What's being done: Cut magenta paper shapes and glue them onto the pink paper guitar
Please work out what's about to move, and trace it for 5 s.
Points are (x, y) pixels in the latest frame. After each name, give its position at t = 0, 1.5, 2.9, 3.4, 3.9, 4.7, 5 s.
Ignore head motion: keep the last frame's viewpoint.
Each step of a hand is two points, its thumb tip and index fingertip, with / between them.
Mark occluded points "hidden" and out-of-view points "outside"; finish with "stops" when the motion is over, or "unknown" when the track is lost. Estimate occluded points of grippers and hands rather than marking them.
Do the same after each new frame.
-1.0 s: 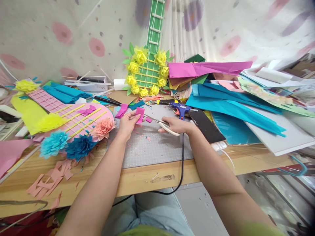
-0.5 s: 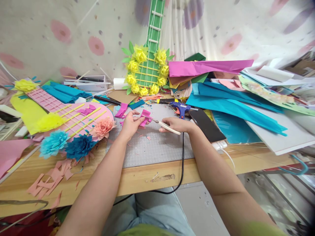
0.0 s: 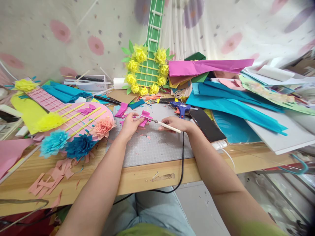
white-handled scissors: (161, 124) (164, 124) (161, 113) (164, 112) (163, 112) (162, 112) (159, 114)
small magenta paper cutout: (146, 114) (148, 116) (151, 117) (156, 117) (153, 116) (149, 116) (143, 113)
folded magenta paper strip: (143, 123) (145, 124) (148, 127) (142, 123) hidden hidden (140, 125)
left hand: (145, 117)/(139, 116) (147, 125)/(148, 116) (152, 130)/(153, 120) (142, 126)/(144, 115) (146, 119)/(144, 113) (152, 117)/(151, 118) (144, 113)/(142, 115)
right hand: (157, 130)/(167, 130) (161, 130)/(169, 131) (152, 121)/(158, 115) (157, 120)/(162, 114) (152, 120)/(159, 116) (151, 117)/(157, 115) (149, 115)/(154, 117)

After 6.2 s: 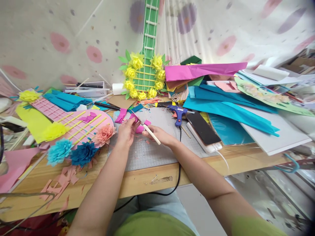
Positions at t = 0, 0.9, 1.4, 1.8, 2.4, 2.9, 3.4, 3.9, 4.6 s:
white-handled scissors: (146, 128) (149, 129) (147, 133) (146, 135) (146, 135) (146, 128) (146, 130) (154, 119) (149, 120)
small magenta paper cutout: (134, 118) (134, 121) (131, 125) (130, 127) (129, 128) (137, 130) (141, 129) (142, 123) (135, 123)
left hand: (136, 118)/(134, 119) (136, 122)/(134, 123) (132, 126)/(131, 126) (131, 128)/(131, 127) (130, 129)/(128, 129) (135, 130)/(135, 128) (140, 134)/(138, 132) (140, 125)/(141, 125) (137, 123)/(136, 123)
right hand: (141, 135)/(146, 135) (148, 136)/(152, 136) (147, 139)/(150, 142) (146, 144)/(149, 142) (144, 142)/(148, 143) (140, 125)/(141, 132) (140, 133)/(139, 134) (143, 124)/(150, 121) (141, 125)/(147, 123)

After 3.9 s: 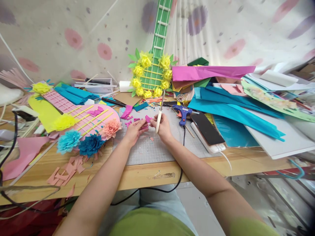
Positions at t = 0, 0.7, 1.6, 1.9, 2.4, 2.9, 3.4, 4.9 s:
white-handled scissors: (159, 116) (155, 116) (147, 127) (149, 127) (152, 128) stops
small magenta paper cutout: (148, 119) (141, 118) (136, 117) (137, 117) (138, 119) (139, 120) stops
left hand: (146, 121)/(147, 121) (143, 119)/(142, 119) (137, 118)/(136, 117) (138, 118)/(137, 117) (140, 119)/(139, 119) (141, 122)/(140, 121) stops
right hand: (149, 120)/(156, 118) (147, 121)/(152, 119) (141, 135)/(149, 129) (143, 136)/(150, 131) (149, 137)/(153, 133) (153, 137)/(157, 134) (151, 134)/(155, 133) (152, 136)/(157, 133)

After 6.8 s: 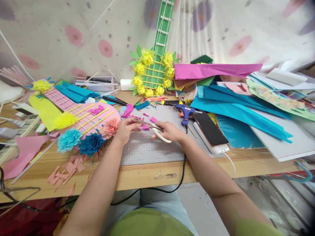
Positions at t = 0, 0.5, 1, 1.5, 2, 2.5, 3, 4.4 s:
white-handled scissors: (155, 128) (156, 126) (158, 117) (159, 118) (155, 124) (157, 118) (158, 117) (159, 126)
small magenta paper cutout: (139, 122) (142, 121) (148, 123) (148, 122) (148, 129) (146, 125) (148, 123) (141, 122)
left hand: (142, 124)/(141, 122) (142, 123)/(140, 122) (148, 123)/(146, 123) (144, 120)/(147, 119) (150, 132)/(151, 130) (147, 126)/(147, 124) (148, 123)/(146, 123) (141, 121)/(139, 120)
right hand: (152, 137)/(156, 133) (152, 133)/(157, 131) (148, 126)/(153, 121) (151, 124)/(153, 121) (153, 132)/(151, 131) (148, 129)/(153, 122) (149, 125)/(155, 122) (155, 134)/(162, 130)

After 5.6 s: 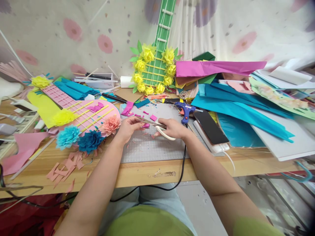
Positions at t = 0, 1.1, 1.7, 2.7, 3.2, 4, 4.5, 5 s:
white-handled scissors: (158, 126) (159, 123) (157, 125) (160, 117) (160, 118) (159, 119) (158, 119) (161, 117)
small magenta paper cutout: (141, 122) (142, 119) (141, 120) (138, 109) (93, 104) (94, 107) stops
left hand: (145, 124)/(144, 122) (142, 121)/(140, 121) (143, 122)/(140, 121) (135, 109)/(135, 108) (95, 102)/(91, 102) (96, 108)/(89, 107) (97, 110)/(87, 108) (90, 104)/(84, 104)
right hand: (154, 136)/(160, 129) (155, 128)/(160, 126) (155, 131)/(161, 128) (156, 120)/(162, 123) stops

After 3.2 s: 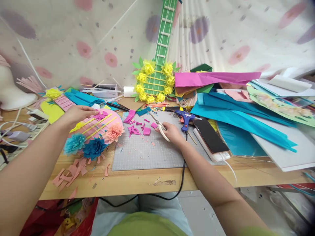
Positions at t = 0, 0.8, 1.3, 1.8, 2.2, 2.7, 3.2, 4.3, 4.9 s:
white-handled scissors: (160, 126) (159, 127) (159, 127) (161, 125) (166, 122) (168, 121) (167, 121) (168, 121) (162, 124)
left hand: (100, 112)/(97, 111) (101, 117)/(95, 115) (102, 118)/(93, 116) (96, 113)/(91, 113) (139, 113)/(133, 114) (154, 124)/(152, 122) (153, 126)/(153, 124) (158, 127)/(156, 127) (158, 132)/(155, 133)
right hand: (156, 129)/(162, 131) (156, 130)/(162, 132) (156, 130)/(162, 132) (157, 128)/(163, 130) (162, 123)/(168, 127) (164, 122)/(169, 126) (163, 123)/(168, 126) (157, 126)/(163, 123) (156, 133)/(160, 127)

